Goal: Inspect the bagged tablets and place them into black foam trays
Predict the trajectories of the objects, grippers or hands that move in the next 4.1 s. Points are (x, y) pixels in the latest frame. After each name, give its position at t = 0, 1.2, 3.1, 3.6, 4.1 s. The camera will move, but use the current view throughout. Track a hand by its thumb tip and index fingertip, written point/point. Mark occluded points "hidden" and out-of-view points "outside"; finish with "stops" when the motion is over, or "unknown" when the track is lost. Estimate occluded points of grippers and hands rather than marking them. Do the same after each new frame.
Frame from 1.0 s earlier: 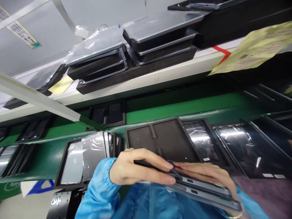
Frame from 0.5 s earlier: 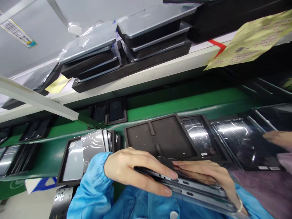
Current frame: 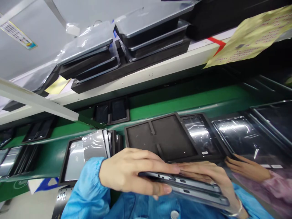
bagged tablet: (185, 179) (187, 179) hidden (134, 157) (141, 137)
bagged tablet: (189, 194) (184, 188) hidden (131, 162) (142, 149)
black foam tray with tablets: (198, 137) (198, 137) (217, 129) (206, 134) (206, 134)
left hand: (161, 192)/(168, 188) (164, 183)/(171, 183) unknown
right hand: (191, 183)/(178, 171) (191, 190)/(179, 174) (229, 130)/(229, 128) (184, 129)/(186, 128) (178, 129)/(175, 124)

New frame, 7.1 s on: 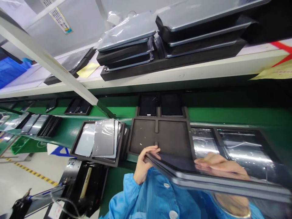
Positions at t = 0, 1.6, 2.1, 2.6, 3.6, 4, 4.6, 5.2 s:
bagged tablet: (205, 172) (173, 170) (174, 170) (167, 172) (160, 160) (149, 150) (143, 136) (144, 134)
bagged tablet: (210, 187) (224, 172) (223, 173) (217, 177) (189, 152) (178, 151) (172, 140) (171, 139)
left hand: (155, 159)/(154, 151) (151, 160)/(146, 148) (150, 160)/(146, 147) (151, 161)/(145, 148) (149, 150)/(147, 141) (142, 140)/(141, 136) (139, 128)/(137, 124) (135, 137)/(132, 131)
right hand: (223, 171)/(210, 168) (252, 210)/(248, 159) unknown

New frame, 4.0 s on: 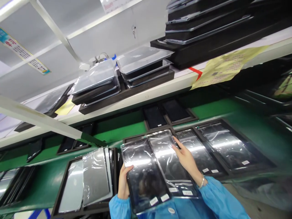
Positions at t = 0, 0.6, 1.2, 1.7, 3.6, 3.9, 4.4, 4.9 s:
bagged tablet: (144, 173) (138, 158) (139, 155) (156, 161) hidden (227, 150) stops
bagged tablet: (172, 164) (166, 153) (165, 152) (189, 153) hidden (258, 135) stops
black foam tray: (153, 143) (153, 143) (157, 151) (178, 154) hidden (245, 145) stops
black foam tray: (166, 114) (166, 114) (166, 114) (166, 114) (185, 100) (165, 110) (153, 153) (131, 162)
bagged tablet: (155, 117) (155, 117) (155, 117) (155, 117) (175, 99) (156, 110) (141, 149) (140, 155)
bagged tablet: (176, 111) (176, 111) (176, 111) (176, 111) (196, 96) (175, 101) (164, 145) (168, 149)
left hand: (134, 164)/(132, 160) (132, 151)/(129, 147) (130, 162)/(126, 156) (143, 163)/(142, 160) (164, 114)/(163, 115) (146, 137)/(146, 135) (134, 183)/(130, 173) (151, 159)/(144, 148)
right hand: (172, 144)/(174, 137) (171, 143)/(171, 140) (186, 162)/(187, 160) (219, 160)/(217, 155) unknown

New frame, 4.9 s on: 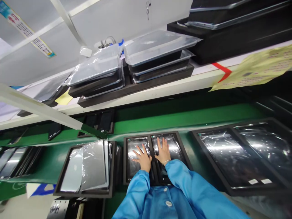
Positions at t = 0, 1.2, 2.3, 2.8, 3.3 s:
bagged tablet: (138, 157) (150, 177) (140, 170) (180, 181) (179, 187)
left hand: (148, 155)/(143, 144) (143, 175)/(143, 163) (136, 171)/(135, 150) (162, 185)/(143, 147) (160, 186)/(140, 147)

